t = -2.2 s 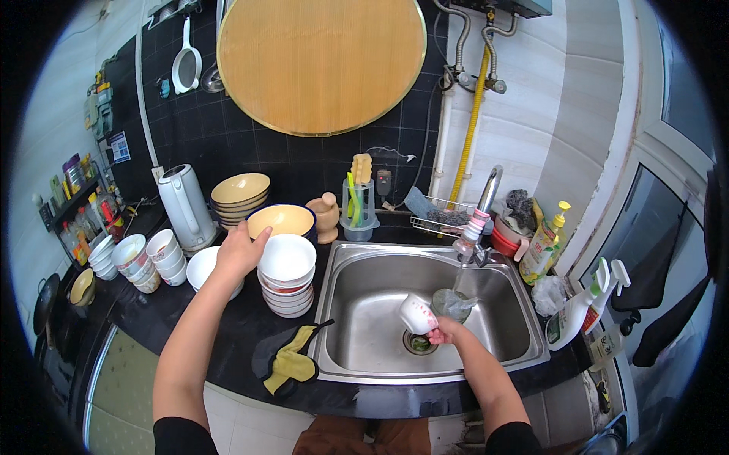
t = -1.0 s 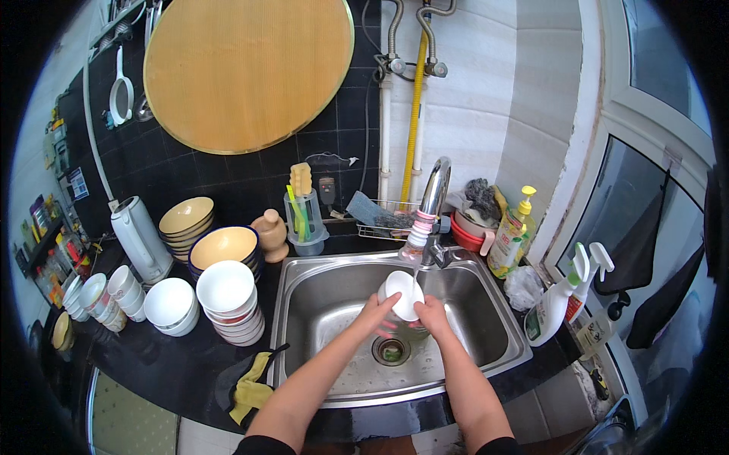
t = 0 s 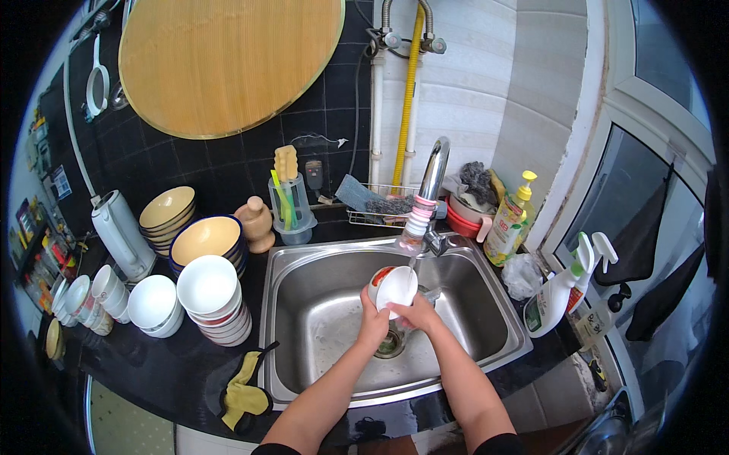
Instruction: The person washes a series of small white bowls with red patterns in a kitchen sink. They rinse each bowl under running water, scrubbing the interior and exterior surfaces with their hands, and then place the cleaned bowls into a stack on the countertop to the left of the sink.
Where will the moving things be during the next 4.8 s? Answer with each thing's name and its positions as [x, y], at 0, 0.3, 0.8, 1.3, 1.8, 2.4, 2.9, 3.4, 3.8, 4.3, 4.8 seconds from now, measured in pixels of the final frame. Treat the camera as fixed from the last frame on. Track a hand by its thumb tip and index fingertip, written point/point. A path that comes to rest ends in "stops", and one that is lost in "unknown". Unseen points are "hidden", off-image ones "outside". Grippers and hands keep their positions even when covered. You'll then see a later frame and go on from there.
small white bowl with red pattern: [393, 289] [396, 296] [392, 292] [400, 302] [388, 294] [402, 320] [400, 307] [391, 296] [387, 293] [400, 297] [389, 291]
left hand: [384, 308]/[371, 282] [385, 305]/[375, 289] [394, 309]/[373, 290] [387, 311]/[369, 291] [387, 307]/[366, 287] [395, 325]/[393, 312] [391, 320]/[385, 306] [372, 292]/[377, 298] [371, 291]/[374, 295] [382, 295]/[384, 299] [368, 290]/[371, 293]
right hand: [393, 303]/[399, 302] [407, 296]/[413, 288] [391, 307]/[394, 308] [405, 296]/[414, 294] [394, 306]/[397, 316] [395, 294]/[391, 286] [414, 288]/[416, 289] [388, 319]/[389, 317] [392, 314]/[393, 307] [389, 313]/[386, 311] [384, 318]/[382, 315]

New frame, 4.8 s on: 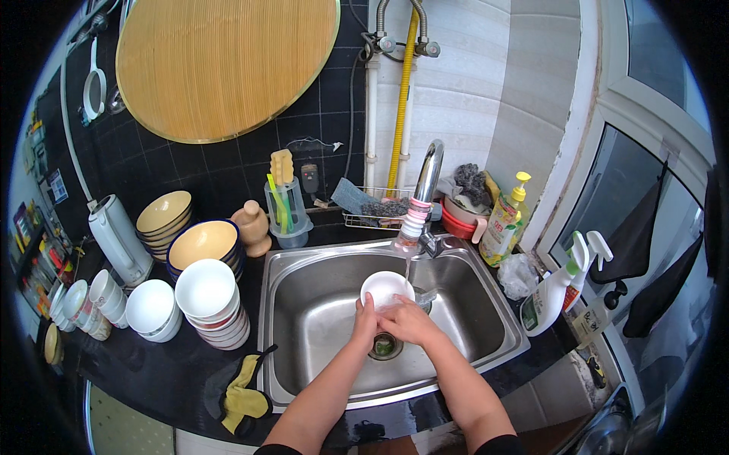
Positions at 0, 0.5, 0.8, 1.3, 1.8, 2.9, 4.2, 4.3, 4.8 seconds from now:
small white bowl with red pattern: [386, 293] [400, 288] [402, 292] [405, 288] [399, 284] [383, 286] [383, 292] [381, 291] [386, 304]
left hand: [365, 292]/[368, 295] [389, 298]/[380, 280] [406, 306]/[410, 283] [396, 295]/[385, 283] [390, 294]/[385, 287] [397, 296]/[370, 287] [370, 306]/[364, 288] [368, 304]/[364, 289] [382, 307]/[364, 298]
right hand: [382, 320]/[380, 317] [416, 280]/[407, 281] [417, 281]/[410, 283] [432, 278]/[420, 274] [407, 285]/[406, 272] [407, 283]/[393, 285] [400, 303]/[394, 298] [421, 286]/[415, 279] [399, 310]/[402, 314]

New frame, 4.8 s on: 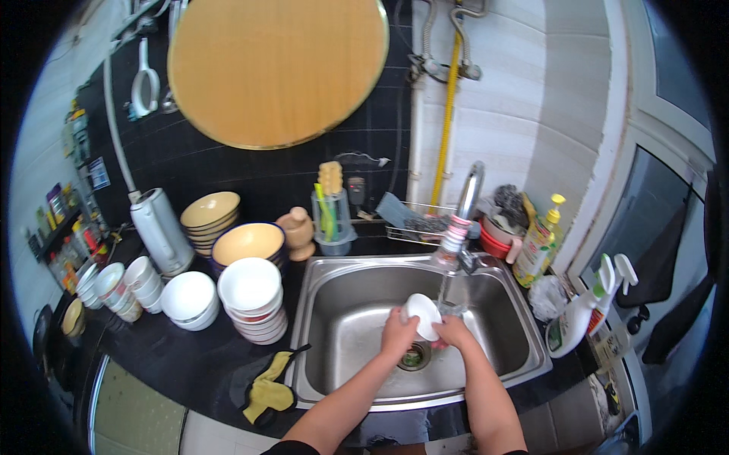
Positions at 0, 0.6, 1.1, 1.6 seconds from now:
small white bowl with red pattern: [420, 316] [406, 315] [340, 278] [272, 266]
left hand: [416, 318]/[400, 309] [382, 334]/[401, 302] [310, 303]/[302, 258] [227, 254]/[236, 262]
right hand: [432, 323]/[434, 328] [413, 311]/[407, 312] [363, 272]/[365, 268] [300, 271]/[303, 270]

